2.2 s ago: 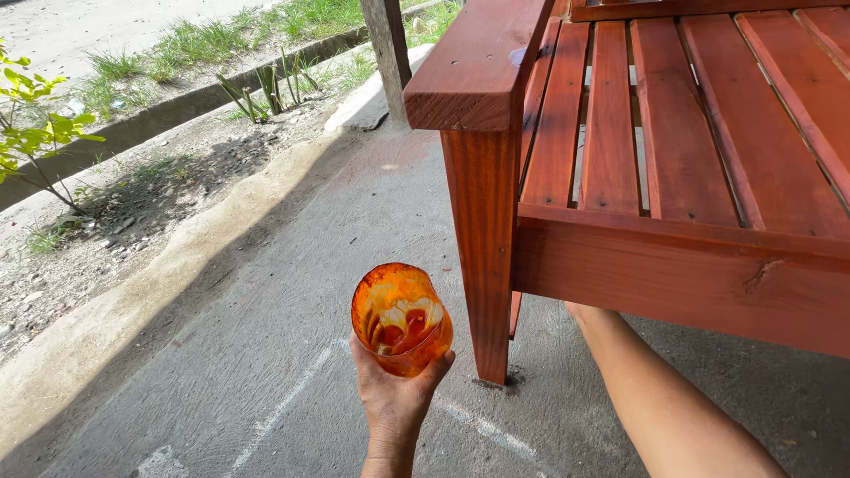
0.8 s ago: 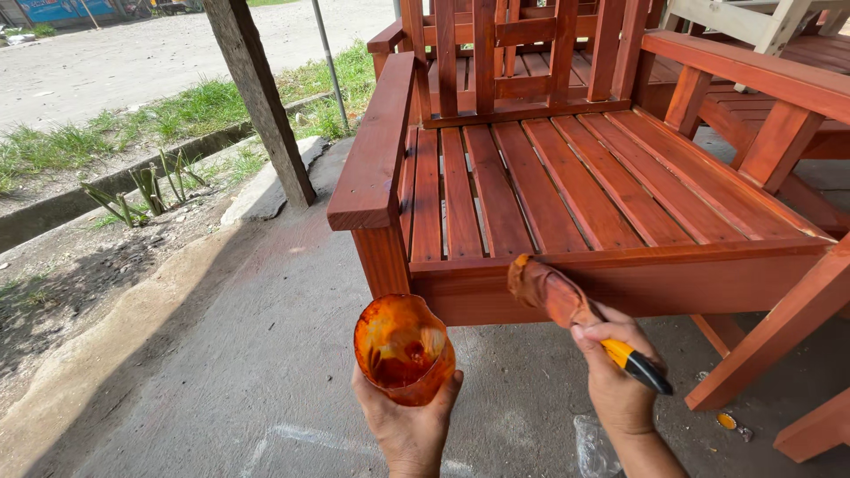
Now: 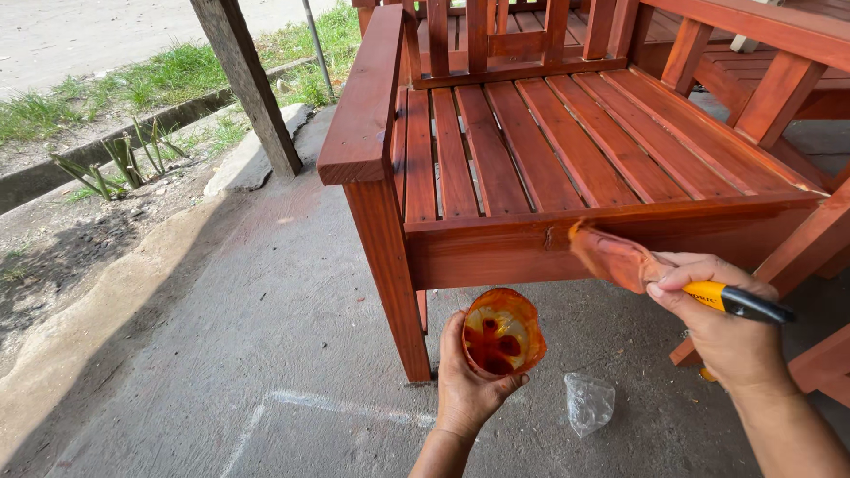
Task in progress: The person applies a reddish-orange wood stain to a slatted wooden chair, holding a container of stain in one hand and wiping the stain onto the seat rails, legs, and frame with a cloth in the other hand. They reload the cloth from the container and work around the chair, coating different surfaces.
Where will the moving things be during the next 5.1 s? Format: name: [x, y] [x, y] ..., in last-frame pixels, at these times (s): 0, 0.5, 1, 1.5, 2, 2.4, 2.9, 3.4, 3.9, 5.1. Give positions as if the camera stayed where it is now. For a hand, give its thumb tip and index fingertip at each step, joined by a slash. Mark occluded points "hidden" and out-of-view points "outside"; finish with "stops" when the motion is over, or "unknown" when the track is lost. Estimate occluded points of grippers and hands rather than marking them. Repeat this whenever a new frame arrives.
orange-stained plastic container: [502, 335] [513, 338] [494, 344] [472, 349] [506, 327] [502, 322] [493, 315] [527, 318] [524, 317] [399, 323]
cloth-wrapped brush with yellow and black handle: [668, 278] [530, 349] [560, 313] [486, 281] [732, 278] [752, 265] [653, 283] [834, 275] [756, 298] [490, 318]
left hand: [532, 376]/[464, 306] [542, 386]/[487, 308] [519, 390]/[481, 327] [495, 399]/[451, 331] [544, 379]/[488, 311] [547, 364]/[480, 308] [540, 349]/[463, 302] [574, 359]/[506, 303] [572, 359]/[498, 304] [449, 349]/[363, 321]
right hand: [655, 288]/[661, 282] [527, 367]/[525, 363] [561, 330]/[561, 329] [484, 295]/[489, 291] [722, 284]/[732, 289] [727, 272]/[740, 276] [641, 300]/[650, 296] [811, 288]/[825, 283] [728, 315]/[738, 310] [474, 339]/[477, 332]

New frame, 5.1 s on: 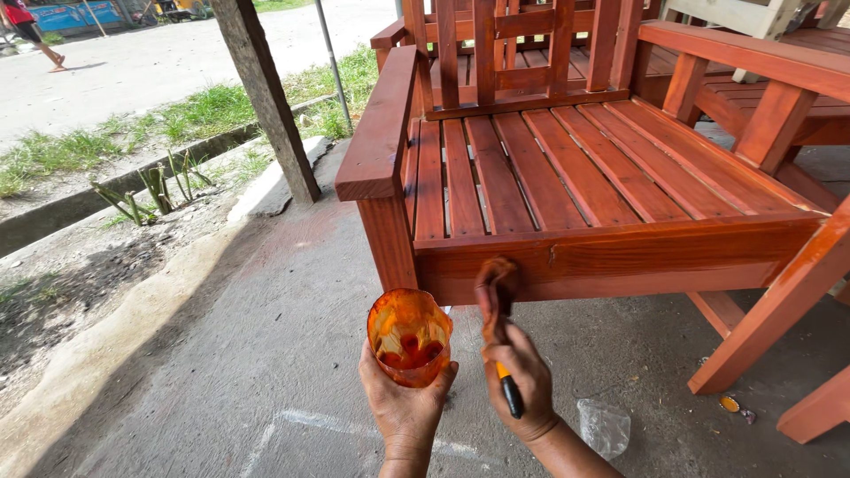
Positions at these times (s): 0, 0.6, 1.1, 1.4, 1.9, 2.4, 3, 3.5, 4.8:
orange-stained plastic container: [409, 337] [391, 333] [401, 330] [455, 324] [485, 329] [468, 331] [506, 329] [524, 330] [515, 332]
cloth-wrapped brush with yellow and black handle: [498, 335] [485, 348] [502, 330] [639, 329] [768, 323] [622, 327] [809, 312] [753, 322] [848, 258]
left hand: [457, 364]/[375, 336] [441, 355]/[362, 332] [454, 352]/[371, 326] [502, 351]/[419, 318] [531, 362]/[448, 320] [515, 361]/[432, 322] [552, 362]/[472, 319] [574, 364]/[492, 319] [562, 364]/[484, 321]
right hand: [483, 355]/[486, 348] [480, 370]/[480, 370] [500, 351]/[502, 345] [636, 345]/[640, 340] [759, 329]/[766, 333] [597, 336]/[601, 337] [789, 319]/[798, 316] [743, 340]/[746, 336] [834, 257]/[840, 263]

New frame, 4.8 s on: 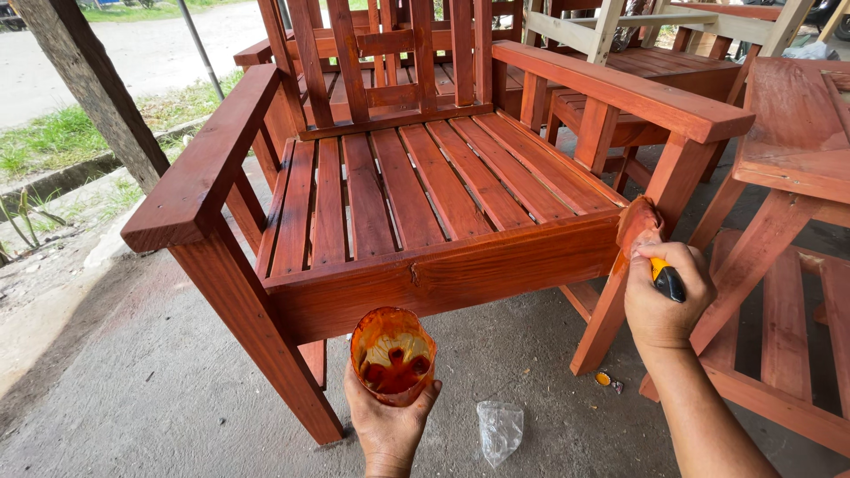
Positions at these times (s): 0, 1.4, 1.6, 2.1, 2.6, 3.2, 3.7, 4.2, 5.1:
orange-stained plastic container: [393, 356] [365, 360] [330, 370] [242, 387] [237, 394] [273, 376] [352, 350] [318, 359] [252, 374]
cloth-wrapped brush with yellow and black handle: [649, 248] [591, 297] [497, 331] [369, 356] [360, 371] [410, 356] [598, 312] [526, 329] [376, 349]
left hand: [441, 381]/[362, 349] [416, 386]/[329, 355] [381, 394]/[289, 368] [307, 400]/[202, 394] [299, 403]/[198, 398] [333, 391]/[234, 379] [406, 370]/[311, 351] [376, 377]/[281, 360] [318, 384]/[220, 379]
right hand: [641, 248]/[644, 253] [576, 303]/[581, 303] [483, 340]/[486, 340] [362, 373]/[362, 371] [360, 387]/[364, 387] [408, 372]/[410, 366] [593, 318]/[597, 318] [509, 334]/[516, 333] [373, 362]/[374, 356]

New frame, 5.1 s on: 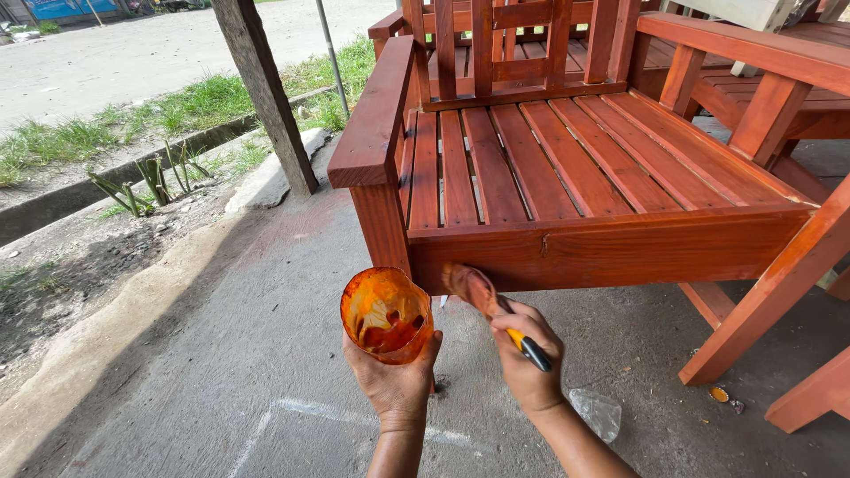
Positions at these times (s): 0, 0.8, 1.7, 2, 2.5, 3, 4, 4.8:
orange-stained plastic container: [386, 316] [433, 307] [387, 317] [376, 321] [392, 315] [397, 312] [411, 312] [428, 320]
cloth-wrapped brush with yellow and black handle: [498, 313] [613, 309] [543, 298] [460, 316] [534, 328] [497, 323] [567, 315] [469, 230]
left hand: [441, 335]/[360, 316] [485, 330]/[403, 306] [440, 337]/[361, 316] [429, 338]/[352, 319] [445, 334]/[366, 314] [449, 331]/[370, 312] [464, 333]/[381, 309] [474, 346]/[393, 314]
right hand: [492, 325]/[496, 320] [608, 323]/[616, 318] [522, 307]/[529, 305] [449, 334]/[451, 331] [525, 344]/[532, 341] [497, 338]/[497, 333] [550, 320]/[556, 320] [465, 228]/[473, 226]

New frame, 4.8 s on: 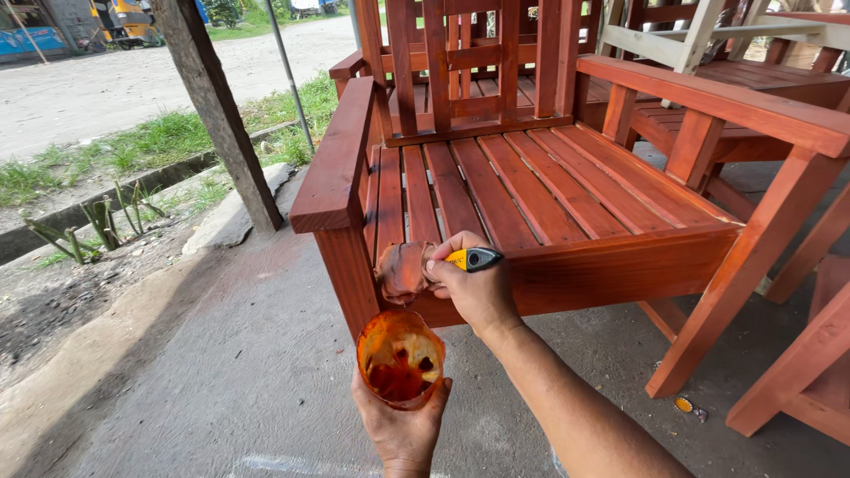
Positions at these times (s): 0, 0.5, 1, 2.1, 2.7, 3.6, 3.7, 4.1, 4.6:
orange-stained plastic container: [400, 358] [470, 351] [452, 353] [476, 358] [498, 359] [482, 359] [480, 358] [461, 361] [405, 365]
cloth-wrapped brush with yellow and black handle: [436, 266] [663, 256] [691, 262] [708, 289] [705, 343] [682, 353] [715, 339] [651, 329] [503, 358]
left hand: [448, 381]/[364, 355] [512, 378]/[434, 343] [498, 381]/[417, 347] [517, 388]/[441, 348] [537, 388]/[463, 346] [527, 388]/[449, 350] [526, 386]/[447, 349] [505, 388]/[428, 352] [454, 390]/[372, 364]
right hand: [431, 264]/[439, 261] [658, 255]/[670, 248] [677, 268]/[684, 272] [695, 298]/[708, 301] [686, 351]/[693, 350] [670, 359]/[681, 361] [697, 341]/[707, 343] [628, 325]/[639, 329] [484, 366]/[492, 368]

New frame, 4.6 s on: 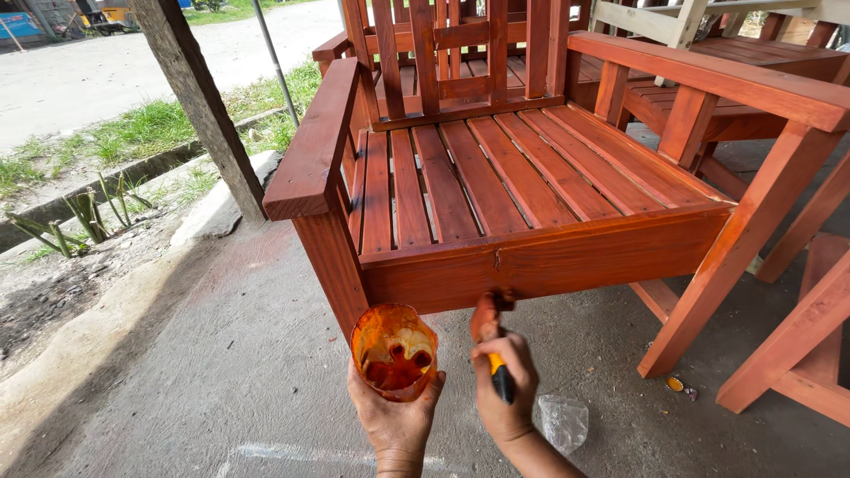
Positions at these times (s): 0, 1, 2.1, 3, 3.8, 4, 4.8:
orange-stained plastic container: [394, 352] [527, 352] [585, 342] [585, 345] [579, 343] [578, 341] [596, 329]
cloth-wrapped brush with yellow and black handle: [493, 343] [696, 287] [648, 328] [697, 301] [691, 330] [720, 308] [745, 207]
left hand: [444, 375]/[360, 351] [558, 390]/[488, 333] [614, 393]/[555, 325] [622, 387]/[558, 320] [617, 386]/[556, 317] [618, 385]/[558, 317] [640, 376]/[576, 305]
right hand: [473, 350]/[481, 353] [694, 302]/[697, 299] [646, 343]/[650, 340] [676, 312]/[684, 309] [679, 338]/[685, 333] [708, 306]/[716, 310] [740, 243]/[723, 232]

